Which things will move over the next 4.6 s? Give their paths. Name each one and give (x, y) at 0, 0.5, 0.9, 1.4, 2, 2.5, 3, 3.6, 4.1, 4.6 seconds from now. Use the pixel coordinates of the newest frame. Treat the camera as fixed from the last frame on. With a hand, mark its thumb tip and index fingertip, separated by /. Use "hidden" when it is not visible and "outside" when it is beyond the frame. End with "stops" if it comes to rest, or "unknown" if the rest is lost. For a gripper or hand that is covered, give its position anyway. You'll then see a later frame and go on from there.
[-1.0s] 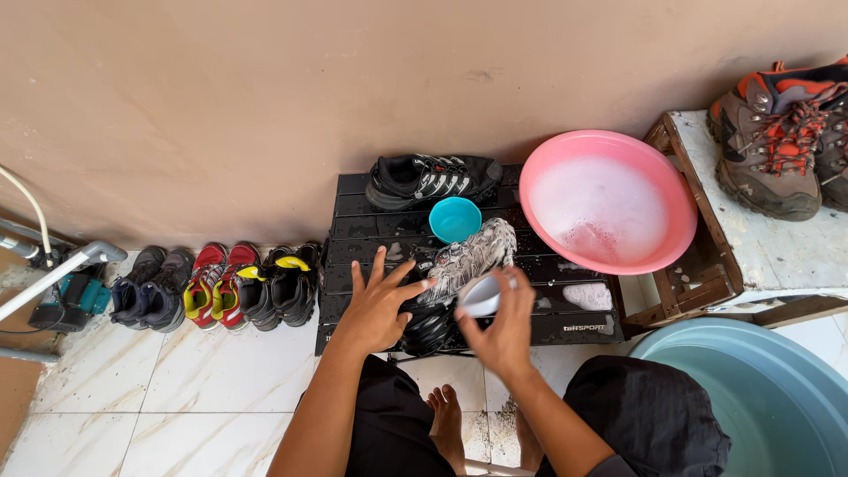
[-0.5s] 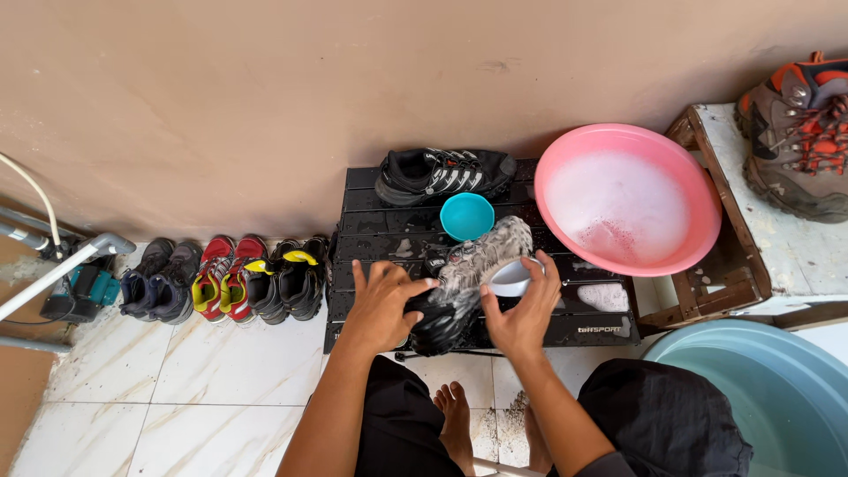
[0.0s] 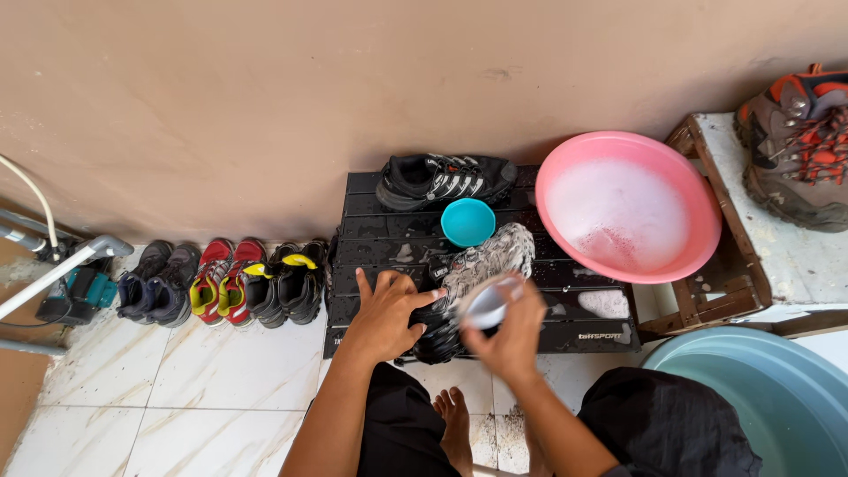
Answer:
white scrub brush: (488, 303) (452, 326) (497, 292) (480, 300) (526, 264) (444, 316) (448, 310) (482, 299) (504, 268) (526, 268)
left hand: (423, 327)/(442, 292) (413, 325)/(427, 290) (414, 327)/(430, 291) (414, 324)/(429, 289) (417, 325)/(430, 287) (412, 323)/(427, 287) (412, 327)/(430, 289) (411, 321)/(427, 283) (434, 331)/(433, 284) (446, 323)/(447, 272)
right hand: (469, 318)/(506, 277) (432, 343)/(450, 312) (474, 305)/(499, 286) (461, 319)/(481, 300) (492, 280)/(516, 259) (421, 337)/(429, 301) (435, 325)/(455, 293) (468, 322)/(475, 286) (483, 287)/(500, 249) (504, 282)/(527, 249)

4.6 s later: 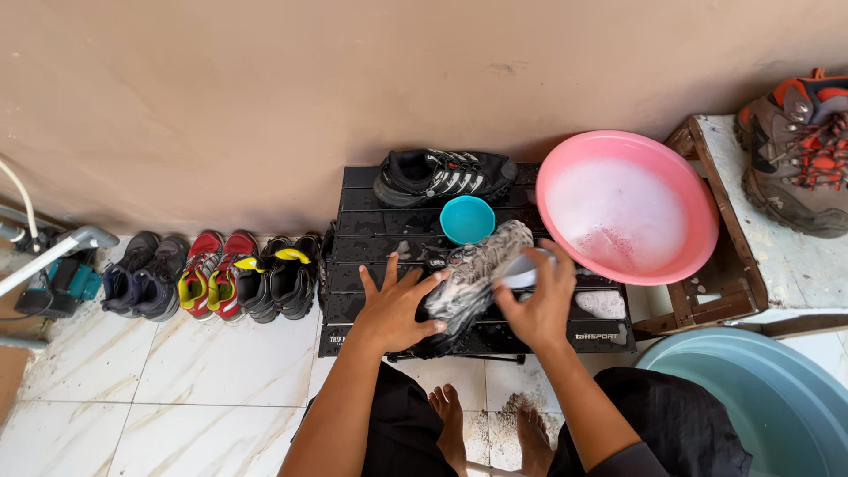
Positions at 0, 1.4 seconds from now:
white scrub brush: (522, 270) (481, 300)
right hand: (500, 285)/(524, 252) (460, 313)/(480, 282)

